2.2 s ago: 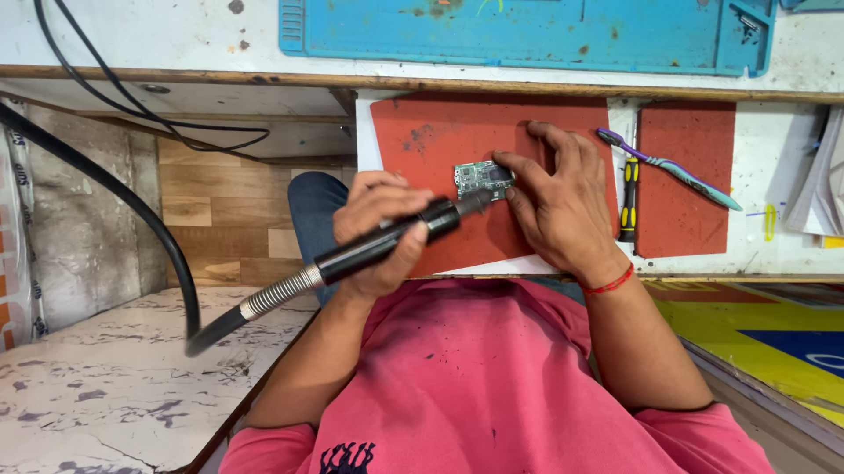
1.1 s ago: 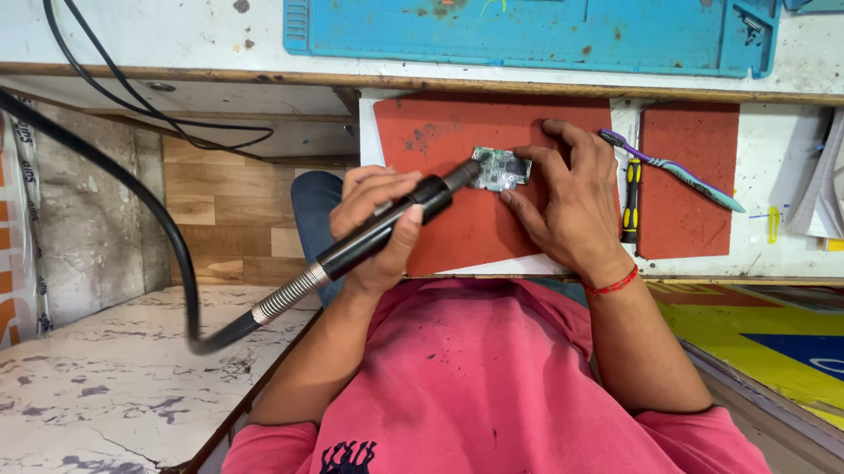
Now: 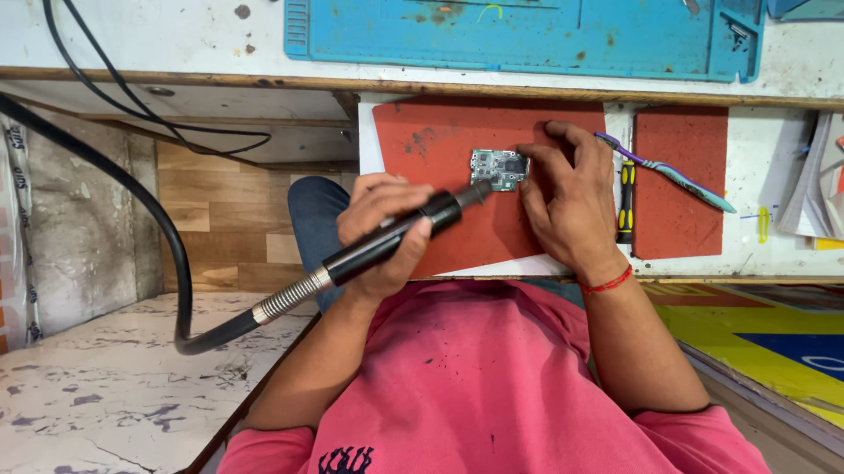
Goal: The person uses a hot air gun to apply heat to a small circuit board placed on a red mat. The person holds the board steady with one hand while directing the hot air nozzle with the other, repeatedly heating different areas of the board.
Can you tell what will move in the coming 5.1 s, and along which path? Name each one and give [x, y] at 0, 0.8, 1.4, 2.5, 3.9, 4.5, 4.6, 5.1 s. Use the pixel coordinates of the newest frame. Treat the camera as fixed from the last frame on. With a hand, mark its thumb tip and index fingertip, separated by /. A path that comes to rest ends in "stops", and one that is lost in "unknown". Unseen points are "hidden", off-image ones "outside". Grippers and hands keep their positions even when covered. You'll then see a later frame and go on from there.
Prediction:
black hot air gun: [393, 238] [373, 219] [388, 231] [388, 229] [390, 239] [393, 225] [398, 241] [391, 242]
small green circuit board: [498, 169] [497, 165] [486, 178] stops
left hand: [429, 222]/[421, 199] [403, 198]/[396, 174] [431, 218]/[426, 192] [420, 210]/[416, 188] [430, 225]/[428, 205] [428, 208]/[419, 187] [441, 234]/[438, 206] [428, 227]/[426, 204]
right hand: [527, 184]/[525, 149] [528, 174]/[529, 139] [517, 188]/[516, 153] [517, 189]/[515, 152] [516, 189]/[512, 153] [516, 190]/[512, 154] [518, 190]/[510, 156] [513, 204]/[507, 150]

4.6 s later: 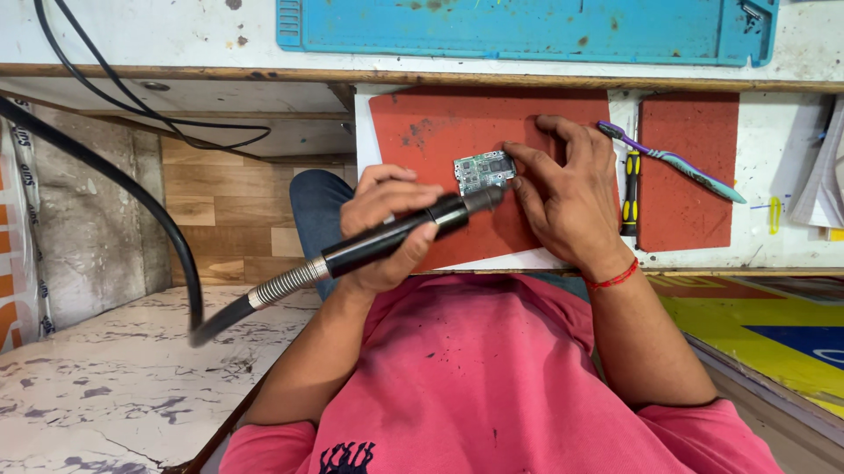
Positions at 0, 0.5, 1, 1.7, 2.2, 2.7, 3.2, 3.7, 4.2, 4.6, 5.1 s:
black hot air gun: [394, 236] [387, 237] [382, 228] [386, 232] [397, 230] [397, 231] [399, 230] [381, 224] [387, 230] [392, 228] [394, 233]
left hand: [438, 228]/[435, 200] [425, 221]/[423, 198] [416, 207]/[410, 185] [428, 220]/[425, 192] [442, 222]/[435, 190] [437, 217]/[433, 186] [435, 219]/[431, 190] [423, 202]/[415, 176] [428, 211]/[424, 184] [435, 222]/[428, 191] [435, 223]/[429, 194]
right hand: [518, 182]/[509, 148] [513, 197]/[506, 141] [496, 189]/[514, 142] [518, 175]/[516, 137] [520, 178]/[514, 140] [517, 175]/[511, 136] [515, 181]/[505, 140] [521, 169]/[516, 133] [519, 174]/[514, 135] stops

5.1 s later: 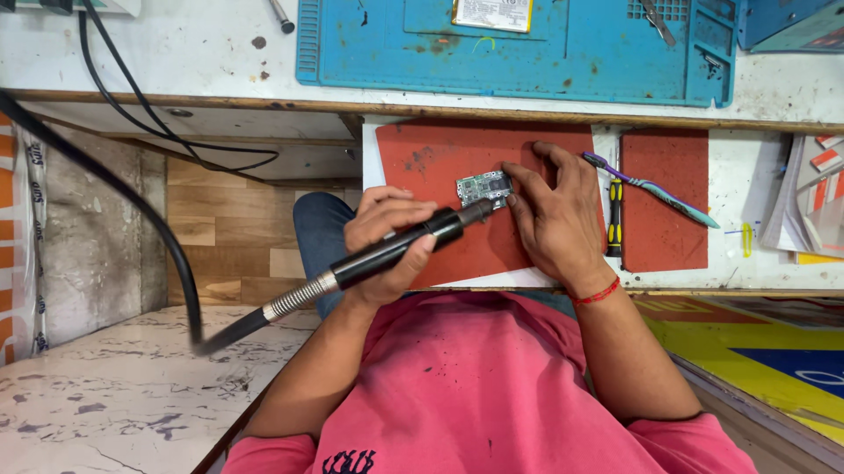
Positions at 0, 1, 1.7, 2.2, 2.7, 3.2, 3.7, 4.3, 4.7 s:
black hot air gun: [397, 249] [391, 235] [402, 246] [403, 244] [403, 247] [379, 257] [373, 253] [378, 250] [396, 269]
left hand: [435, 240]/[430, 214] [421, 222]/[413, 198] [438, 238]/[431, 211] [441, 235]/[434, 211] [442, 240]/[436, 213] [415, 236]/[407, 214] [409, 237]/[396, 209] [410, 232]/[395, 206] [433, 260]/[423, 232]

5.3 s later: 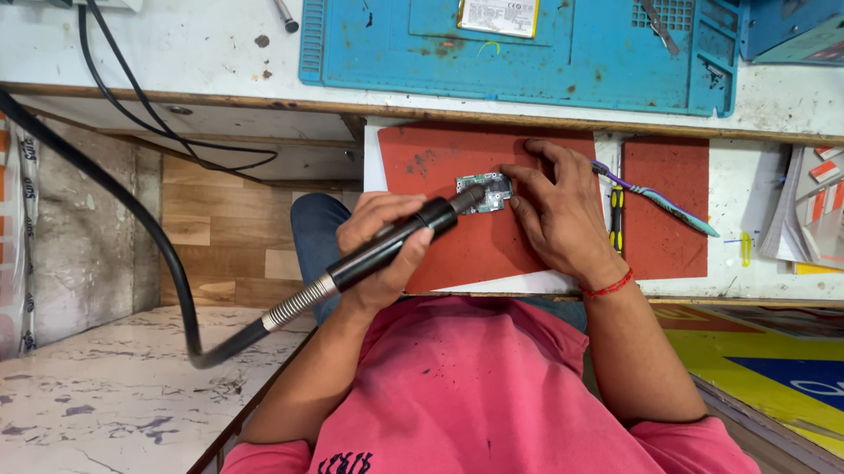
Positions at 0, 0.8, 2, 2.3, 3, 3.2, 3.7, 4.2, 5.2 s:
black hot air gun: [392, 245] [399, 253] [378, 255] [386, 262] [377, 254] [384, 257] [381, 251] [379, 248] [387, 264]
left hand: [428, 234]/[418, 206] [437, 244]/[427, 215] [412, 238]/[407, 220] [420, 244]/[412, 224] [408, 230]/[400, 215] [418, 240]/[410, 220] [411, 231]/[404, 212] [411, 225]/[401, 204] [423, 246]/[413, 223]
right hand: [513, 201]/[504, 167] [514, 201]/[507, 166] [493, 225]/[492, 171] [495, 210]/[498, 165] [508, 204]/[474, 165] [514, 205]/[478, 167] [516, 200]/[487, 161] [516, 200]/[486, 157] [515, 202]/[489, 164]

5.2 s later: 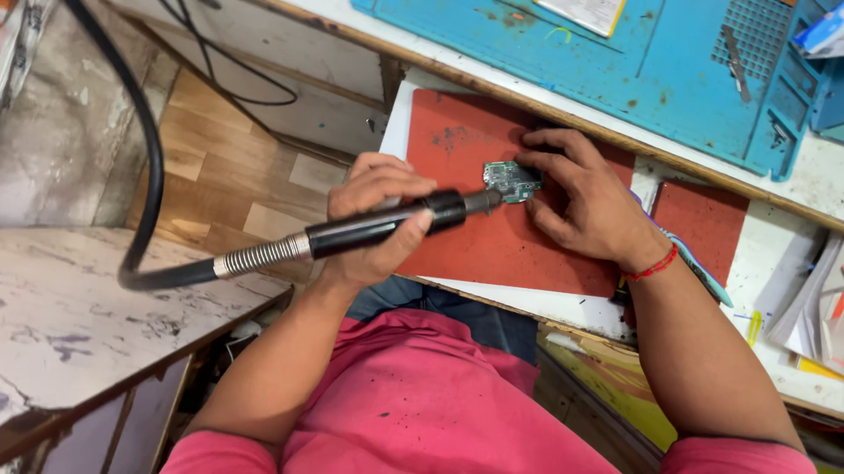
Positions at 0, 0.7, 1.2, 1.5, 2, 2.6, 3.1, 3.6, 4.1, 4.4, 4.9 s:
black hot air gun: [385, 225] [389, 231] [389, 218] [382, 200] [384, 195] [399, 225] [396, 221] [391, 217] [383, 214] [386, 215] [390, 213]
small green circuit board: [510, 182] [510, 175] [508, 182] [510, 178] [507, 178] [498, 180] [497, 181] [499, 182] [500, 194] [501, 201] [500, 188]
left hand: [431, 217]/[427, 188] [432, 233]/[435, 205] [431, 211]/[428, 180] [426, 187]/[419, 162] [425, 180]/[418, 154] [443, 227]/[442, 197] [444, 220]/[441, 187] [439, 209]/[433, 178] [429, 202]/[422, 179] [433, 210]/[428, 185] [436, 215]/[435, 182]
right hand: [537, 206]/[523, 157] [531, 200]/[522, 151] [530, 207]/[520, 158] [532, 204]/[524, 155] [534, 195]/[529, 152] [526, 199]/[521, 159] [533, 197]/[521, 158] [533, 196]/[525, 159] [526, 213]/[522, 174] [526, 221]/[518, 181] [533, 204]/[523, 166]

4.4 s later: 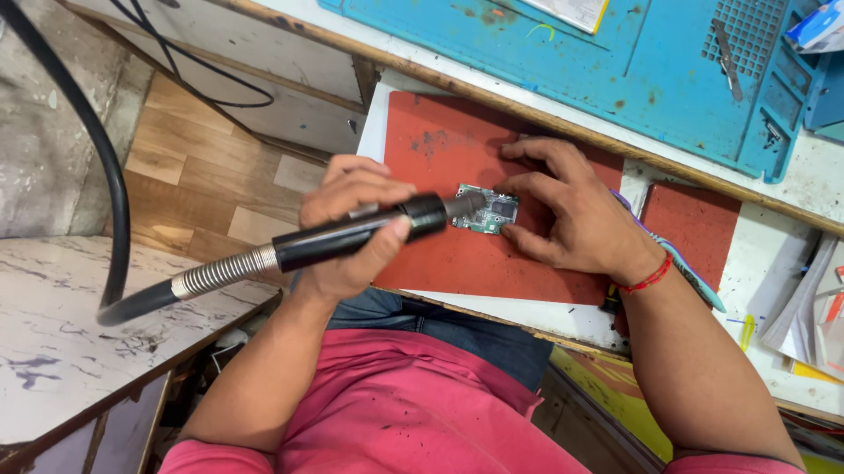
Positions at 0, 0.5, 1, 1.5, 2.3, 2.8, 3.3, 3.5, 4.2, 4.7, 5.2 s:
black hot air gun: [360, 233] [364, 231] [383, 248] [374, 240] [357, 222] [352, 222] [358, 218] [352, 220] [360, 226] [359, 226] [361, 235]
small green circuit board: [485, 211] [483, 198] stops
left hand: [410, 226]/[405, 199] [414, 232]/[411, 196] [428, 245]/[423, 213] [422, 237]/[417, 202] [402, 205]/[394, 181] [397, 206]/[389, 184] [402, 204]/[395, 180] [397, 203]/[392, 178] [403, 205]/[396, 181] [406, 212]/[401, 190] [411, 229]/[406, 204]
right hand: [512, 232]/[502, 190] [518, 214]/[507, 174] stops

